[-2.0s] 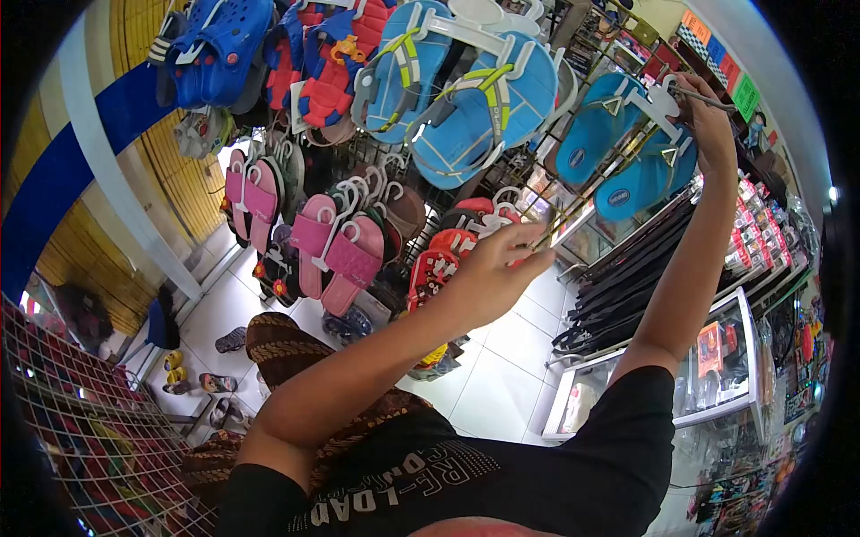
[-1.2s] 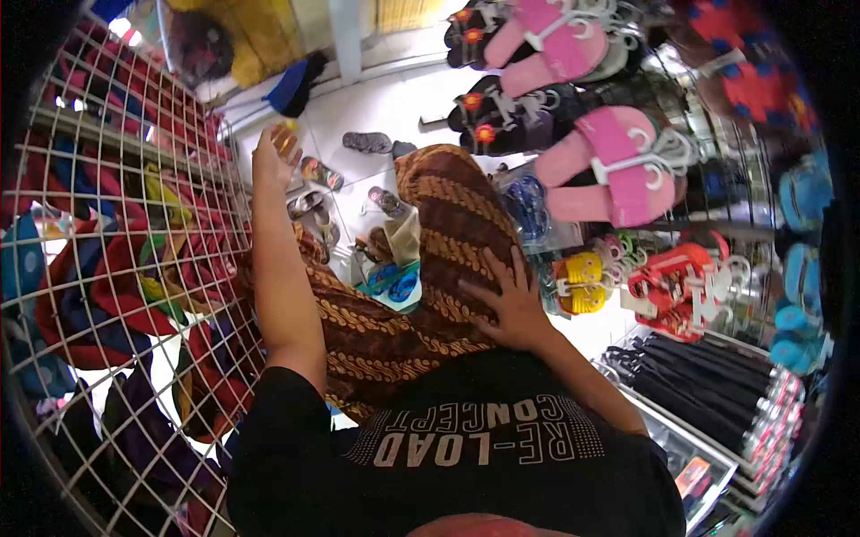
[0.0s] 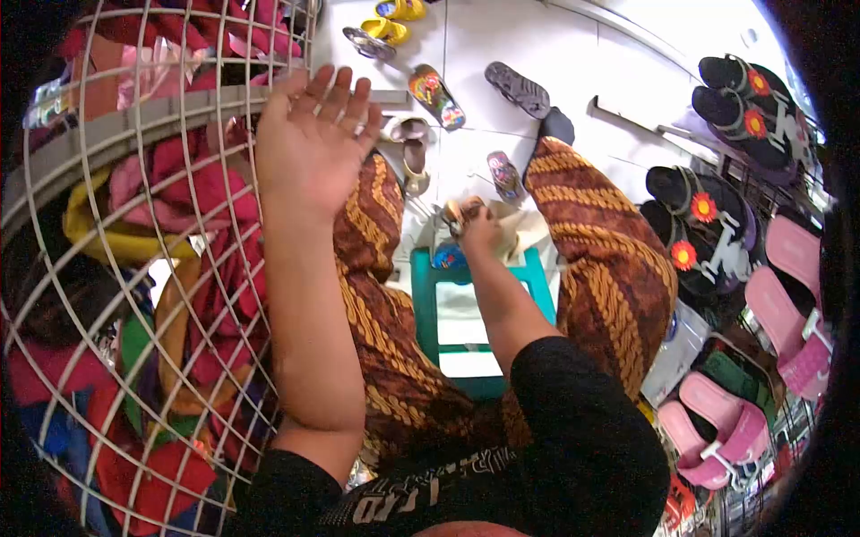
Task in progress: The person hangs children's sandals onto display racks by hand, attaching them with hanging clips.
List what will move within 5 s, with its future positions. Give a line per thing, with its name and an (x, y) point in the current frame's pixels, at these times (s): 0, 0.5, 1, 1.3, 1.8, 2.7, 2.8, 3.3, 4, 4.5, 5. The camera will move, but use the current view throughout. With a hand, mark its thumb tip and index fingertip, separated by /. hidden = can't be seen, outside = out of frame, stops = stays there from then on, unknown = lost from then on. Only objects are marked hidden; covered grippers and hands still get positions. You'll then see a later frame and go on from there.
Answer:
brown child's sandal with red figure: (454, 217) (451, 162) (454, 88) (408, 74) (416, 104) (273, 145) (266, 155) (258, 180) (351, 188) (416, 451) (405, 460)
brown child's sandal with red figure: (468, 211) (464, 154) (485, 56) (527, 74) (499, 82) (376, 83) (354, 82) (342, 92) (436, 132) (479, 449) (471, 455)
white plastic sandal hanger: hidden hidden hidden hidden hidden hidden hidden hidden (545, 216) (538, 471) (545, 506)
left hand: (299, 76)/(326, 73) (299, 79)/(328, 75) (421, 81)/(434, 80) (421, 66)/(408, 55) (332, 45)/(442, 30) (243, 129)/(286, 79) (245, 133)/(288, 87) (263, 143)/(309, 106) (230, 178)/(309, 111) (331, 472)/(402, 473) (340, 495)/(393, 499)
right hand: (463, 225)/(478, 211) (465, 183)/(475, 171) (489, 123)/(487, 105) (526, 69)/(529, 56) (518, 81)/(500, 33) (478, 234)/(479, 241) (489, 243)/(495, 242) (479, 222)/(487, 219) (542, 172)/(534, 167) (544, 461)/(529, 444) (559, 514)/(572, 513)

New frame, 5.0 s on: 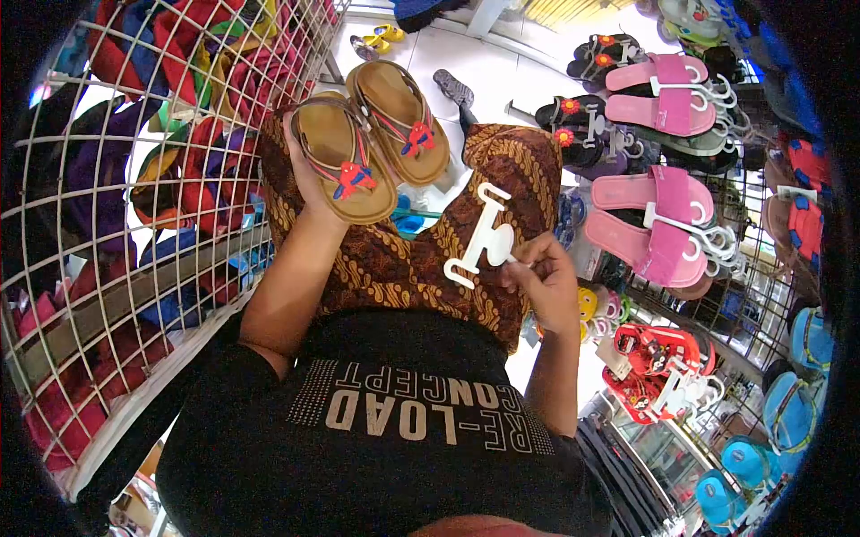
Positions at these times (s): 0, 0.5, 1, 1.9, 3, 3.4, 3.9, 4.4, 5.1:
brown child's sandal with red figure: (341, 158) (352, 171) (348, 174) (352, 170) (393, 204) (478, 178) (557, 151) (710, 476) (711, 532)
brown child's sandal with red figure: (399, 122) (419, 130) (419, 135) (443, 125) (438, 145) (462, 124) (482, 118) (701, 376) (753, 490)
white plastic sandal hanger: (484, 238) (436, 239) (428, 218) (442, 180) (453, 188) (489, 150) (547, 123) (728, 456) hidden
left hand: (292, 120)/(341, 103) (288, 125)/(357, 109) (283, 132)/(353, 102) (281, 116)/(380, 74) (328, 112)/(401, 115) (415, 131)/(436, 130) (442, 128)/(438, 114) (624, 325)/(654, 283) (738, 495)/(748, 471)
right hand: (508, 267)/(523, 262) (481, 258)/(490, 252) (463, 247)/(471, 243) (454, 223)/(464, 205) (481, 231)/(488, 215) (512, 174)/(515, 145) (565, 142)/(583, 129) (741, 464)/(756, 453) unknown

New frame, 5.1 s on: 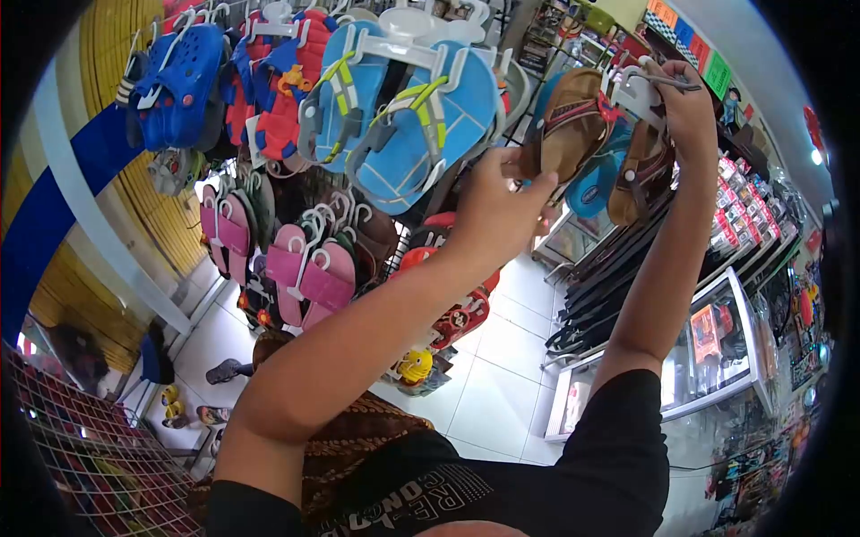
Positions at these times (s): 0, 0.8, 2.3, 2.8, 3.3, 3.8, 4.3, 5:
pair of turquoise flip-flops on a hanger: (591, 164) (591, 164) (584, 152) (593, 189) (583, 223) (231, 200) (226, 110) (228, 113)
brown child's sandal with red figure: (642, 172) (659, 183) hidden hidden hidden (219, 390) (212, 393) (208, 394)
brown child's sandal with red figure: (571, 132) (606, 122) hidden hidden hidden (201, 423) stops
white plastic sandal hanger: (636, 94) (675, 113) hidden hidden hidden (183, 382) (175, 388) (173, 390)
left hand: (555, 178)/(534, 163) (376, 368)/(383, 362) unknown
right hand: (652, 66)/(655, 69) (712, 101)/(714, 91) (616, 86)/(636, 82) (650, 99)/(666, 88) (673, 106)/(708, 96) (165, 105)/(190, 78) (186, 26)/(225, 4) (194, 35)/outside

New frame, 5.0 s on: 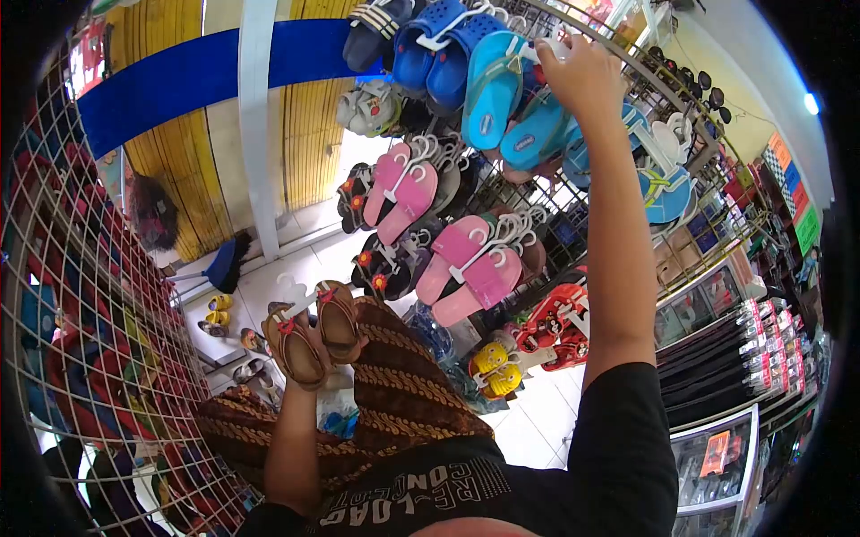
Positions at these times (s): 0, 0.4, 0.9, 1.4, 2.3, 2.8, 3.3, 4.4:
brown child's sandal with red figure: (337, 321) (403, 348) (454, 388) (433, 329) (707, 319) (726, 293) (724, 270) hidden
brown child's sandal with red figure: (296, 345) (351, 360) (399, 389) (393, 326) (691, 270) (705, 240) (705, 241) hidden
white plastic sandal hanger: (296, 299) (369, 310) (436, 343) (427, 305) (734, 268) (748, 240) (736, 236) hidden
left hand: (271, 332)/(286, 303) (342, 315)/(379, 309) (388, 354)/(418, 352) (378, 338)/(399, 332) (687, 296)/(681, 307) (711, 270)/(702, 281) (647, 346)/(641, 337) (209, 312)/(209, 327)
right hand: (543, 42)/(576, 45) (449, 278)/(451, 261) (439, 315)/(441, 325) (441, 289)/(442, 291) (754, 253)/(748, 251) (765, 223)/(761, 214) (738, 288)/(743, 282) (300, 326)/(311, 321)

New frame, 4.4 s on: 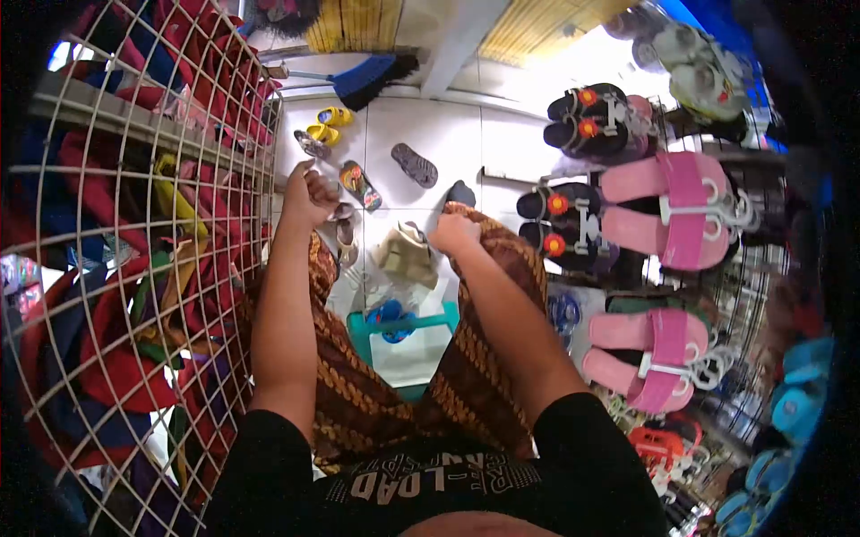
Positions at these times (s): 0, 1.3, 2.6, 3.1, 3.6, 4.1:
black cartoon-print flip-flop: (360, 185) (360, 185) (360, 185) (360, 185) (331, 133) (299, 169)
black cartoon-print flip-flop: (414, 165) (405, 173) (378, 156) (374, 168) (336, 121) (330, 131)
beige cloth: (404, 255) (404, 255) (418, 147) (427, 147) stops
left hand: (312, 161)/(303, 185) (293, 161)/(288, 186) (278, 164)/(278, 188) (292, 160)/(288, 183) (264, 155)/(283, 156) (279, 141)/(330, 123)
right hand: (429, 229)/(444, 226) (392, 182)/(421, 174) (404, 140)/(416, 129) (362, 182)/(371, 175) (339, 122)/(348, 124) (329, 174)/(334, 146)

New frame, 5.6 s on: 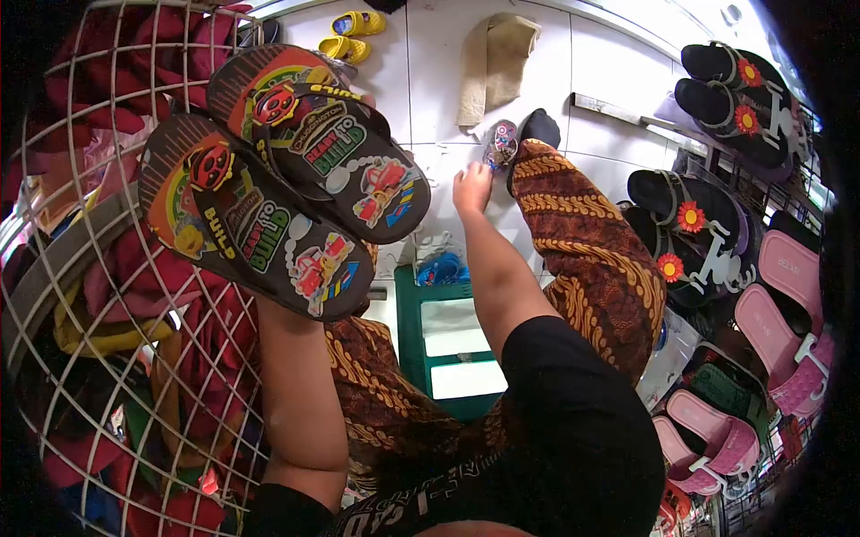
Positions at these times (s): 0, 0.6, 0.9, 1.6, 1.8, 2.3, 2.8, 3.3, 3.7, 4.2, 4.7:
black cartoon-print flip-flop: hidden (268, 214) (277, 208) (430, 526) (453, 505) (460, 503) (445, 511) (428, 536) (440, 530) outside outside
black cartoon-print flip-flop: hidden (334, 137) (351, 144) (498, 532) (512, 516) (513, 511) (514, 522) outside outside outside outside
white plastic sandal hanger: hidden hidden hidden (599, 497) (550, 515) outside (538, 500) (523, 534) outside outside outside
right hand: (460, 171)/(469, 165) (429, 161)/(416, 145) (449, 146)/(465, 145) (597, 503)/(598, 490) (558, 521)/(558, 508) outside/(566, 532) (564, 507)/(569, 490) outside/(548, 536) outside outside outside

